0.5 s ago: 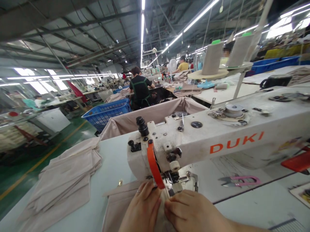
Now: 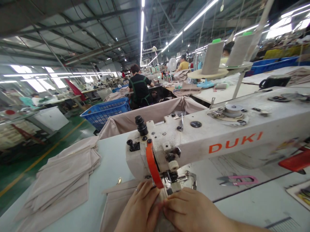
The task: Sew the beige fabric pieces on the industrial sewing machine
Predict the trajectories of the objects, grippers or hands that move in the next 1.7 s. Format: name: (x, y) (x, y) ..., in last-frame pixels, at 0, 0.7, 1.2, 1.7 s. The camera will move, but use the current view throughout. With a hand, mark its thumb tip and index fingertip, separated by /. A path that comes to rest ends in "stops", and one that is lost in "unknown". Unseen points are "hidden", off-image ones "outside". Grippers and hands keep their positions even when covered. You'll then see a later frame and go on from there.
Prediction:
beige fabric zipper pouch: (132, 208) (133, 212) (133, 199) (130, 197)
left hand: (157, 204)/(163, 192) (158, 213)/(169, 202) (162, 206)/(169, 199) (162, 212)/(173, 206)
right hand: (167, 219)/(165, 217) (175, 227)/(176, 229) (170, 230)/(167, 223) (174, 220)/(172, 222)

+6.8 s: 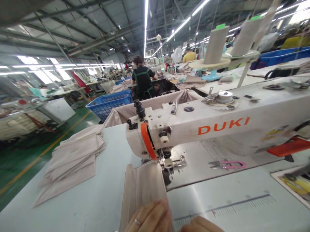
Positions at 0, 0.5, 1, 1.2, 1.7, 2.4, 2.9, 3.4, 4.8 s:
beige fabric zipper pouch: hidden hidden (144, 173) (142, 165) (138, 155) (139, 164) (133, 190) (136, 192) (130, 170)

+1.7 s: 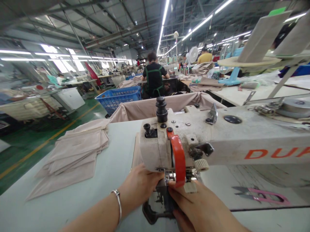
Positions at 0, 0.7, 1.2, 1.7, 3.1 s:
beige fabric zipper pouch: (144, 161) (144, 172) (135, 205) (138, 207) (135, 179)
left hand: (160, 177)/(164, 181) (155, 176)/(159, 183) outside/(173, 208) (164, 225)/(176, 217) (164, 193)/(170, 193)
right hand: (176, 208)/(168, 196) (173, 209)/(166, 197) (180, 214)/(172, 206) (177, 217)/(171, 210) (176, 197)/(173, 201)

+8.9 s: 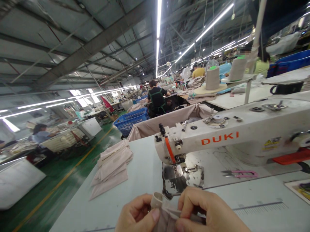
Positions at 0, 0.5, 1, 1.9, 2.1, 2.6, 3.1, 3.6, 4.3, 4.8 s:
beige fabric zipper pouch: (166, 216) (162, 213) (156, 183) (156, 185) (156, 184) (156, 184) (159, 184) (157, 187) (156, 177) (156, 176)

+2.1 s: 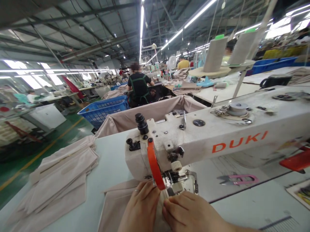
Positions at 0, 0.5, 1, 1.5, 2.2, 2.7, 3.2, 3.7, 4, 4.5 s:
beige fabric zipper pouch: (130, 211) (130, 210) (134, 211) (132, 213) (131, 197) (131, 195) (128, 179) (126, 176) (124, 181) (152, 230)
left hand: (154, 195)/(166, 189) (155, 197)/(165, 188) (156, 220)/(169, 212) (162, 216)/(172, 206) (163, 214)/(172, 208) (163, 214)/(172, 209) (157, 187)/(165, 190) (152, 180)/(159, 185) (147, 185)/(154, 188) (156, 191)/(158, 201)
right hand: (166, 212)/(163, 210) (168, 215)/(165, 215) (180, 186)/(182, 187) outside/(169, 227) (176, 221)/(175, 222) (176, 215)/(168, 213) (176, 205)/(165, 197) (174, 205)/(165, 196) (173, 206)/(165, 197) (174, 220)/(162, 204)

